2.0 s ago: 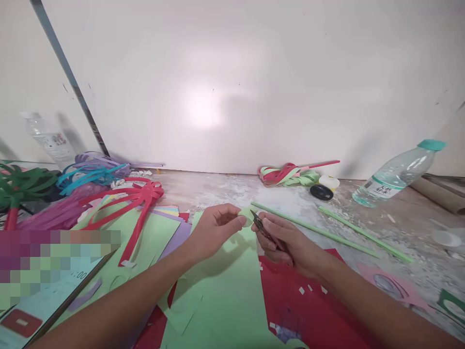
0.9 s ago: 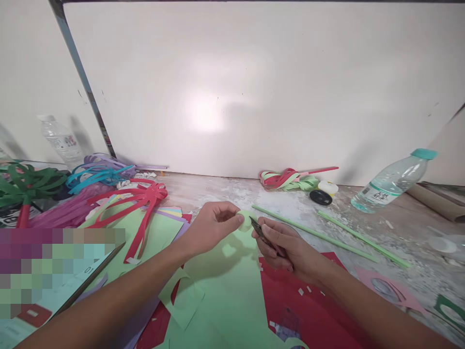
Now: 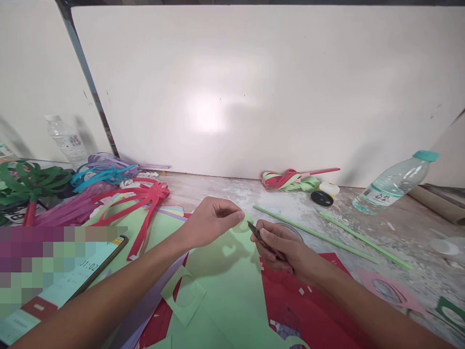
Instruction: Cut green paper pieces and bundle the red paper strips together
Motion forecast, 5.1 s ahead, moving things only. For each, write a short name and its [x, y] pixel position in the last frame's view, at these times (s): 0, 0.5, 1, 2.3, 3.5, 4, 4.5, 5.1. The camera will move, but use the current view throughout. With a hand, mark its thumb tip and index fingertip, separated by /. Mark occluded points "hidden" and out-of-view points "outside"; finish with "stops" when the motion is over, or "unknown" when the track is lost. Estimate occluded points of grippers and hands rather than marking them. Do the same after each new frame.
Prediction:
left hand: [245, 214]/[240, 226] [246, 215]/[240, 226] [245, 216]/[240, 227] [246, 216]/[235, 228] [241, 224]/[236, 234] [243, 224]/[238, 233] stops

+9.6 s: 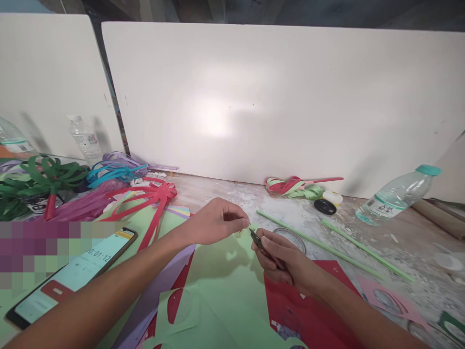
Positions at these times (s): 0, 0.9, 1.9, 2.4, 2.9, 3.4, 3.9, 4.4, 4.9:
small green paper ring: [248, 232] [247, 235] [247, 237] [243, 215] [223, 239] [224, 244] [225, 241] [226, 260] [227, 261]
scissors: [269, 252] [267, 254] [266, 254] [277, 241] [278, 260] [284, 261] stops
left hand: [250, 222]/[246, 233] [251, 224]/[248, 235] [251, 227]/[250, 239] [244, 214]/[242, 216] [224, 238]/[218, 239] [225, 249]/[216, 249] [220, 243]/[215, 243] [219, 255]/[221, 255] [224, 264]/[222, 265]
right hand: [259, 236]/[265, 254] [259, 238]/[265, 257] [256, 241]/[263, 257] [271, 247]/[278, 247] [276, 268]/[268, 258] [306, 243]/[295, 231] [278, 264]/[268, 255] [253, 331]/[258, 321] [262, 307]/[262, 303]

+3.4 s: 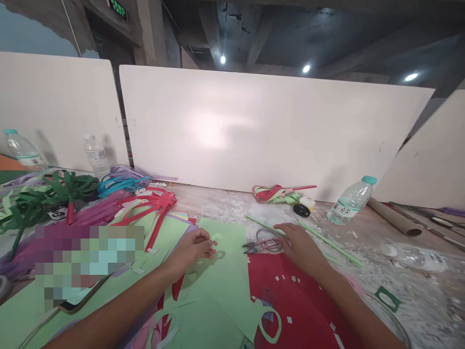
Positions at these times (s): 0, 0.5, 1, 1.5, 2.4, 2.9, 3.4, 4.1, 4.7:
small green paper ring: [216, 240] [213, 240] [215, 262] [216, 263] [272, 206] [217, 200] [226, 271] [242, 247] [237, 242]
bundle of red paper strips: [158, 203] [158, 203] [158, 203] [158, 203] [158, 203] [158, 203] [158, 203] [166, 202] [170, 193]
left hand: [216, 242]/[210, 244] [212, 238]/[209, 239] [213, 249]/[214, 250] [216, 256]/[214, 257] [265, 199]/[264, 200] [216, 196]/[212, 195] [226, 266]/[223, 268] [174, 203]/[172, 189] [175, 193]/[178, 185]
right hand: [281, 238]/[274, 229] [258, 254]/[251, 248] [237, 302]/[241, 296] [244, 285]/[244, 283] outside/[32, 340] outside [225, 269]/[229, 270] [244, 242]/[251, 246] [263, 252]/[257, 245]

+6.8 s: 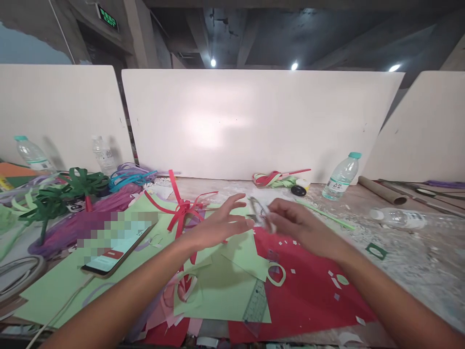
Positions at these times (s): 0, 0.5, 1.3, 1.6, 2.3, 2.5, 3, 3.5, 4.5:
thin white tape roll: [262, 214] [238, 225] [243, 233] [243, 237] [251, 227] [246, 233] [239, 236] [238, 237] [237, 241]
left hand: [250, 221]/[247, 197] [248, 234]/[241, 202] [249, 252]/[246, 210] [246, 256]/[255, 219] [243, 235]/[245, 235] [237, 227]/[244, 225] [238, 230]/[243, 229] [236, 229]/[243, 230] [235, 230]/[242, 233]
right hand: [269, 216]/[276, 227] [246, 234]/[245, 233] [242, 260]/[245, 217] [243, 251]/[242, 214] [245, 237]/[256, 218] [252, 229]/[262, 240] [242, 244]/[259, 257] [240, 249]/[257, 260] [241, 251]/[254, 263]

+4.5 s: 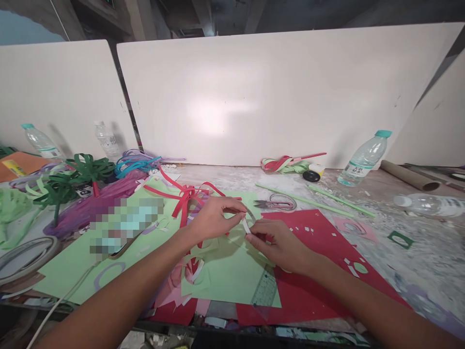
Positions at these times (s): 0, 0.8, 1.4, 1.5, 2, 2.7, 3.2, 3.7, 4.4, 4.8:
small green paper ring: hidden [251, 197] [249, 188] [250, 187] [247, 187] [249, 189] [247, 186] [244, 182] stops
thin white tape roll: [246, 225] [248, 207] [248, 200] stops
left hand: [243, 214]/[250, 217] [252, 196]/[252, 197] [248, 186]/[253, 192] [247, 185]/[253, 190] [247, 189]/[251, 193] [249, 188]/[254, 194] [250, 186]/[258, 191] [250, 184]/[254, 187] [247, 186]/[249, 191] [246, 187]/[248, 192]
right hand: [249, 235]/[263, 248] [246, 217]/[252, 224] [247, 211]/[249, 216] [248, 211]/[247, 215] [248, 213]/[248, 217] [251, 210]/[255, 217] [251, 208]/[256, 217] [250, 209]/[252, 218] [259, 203]/[257, 208] [275, 204]/[273, 203]

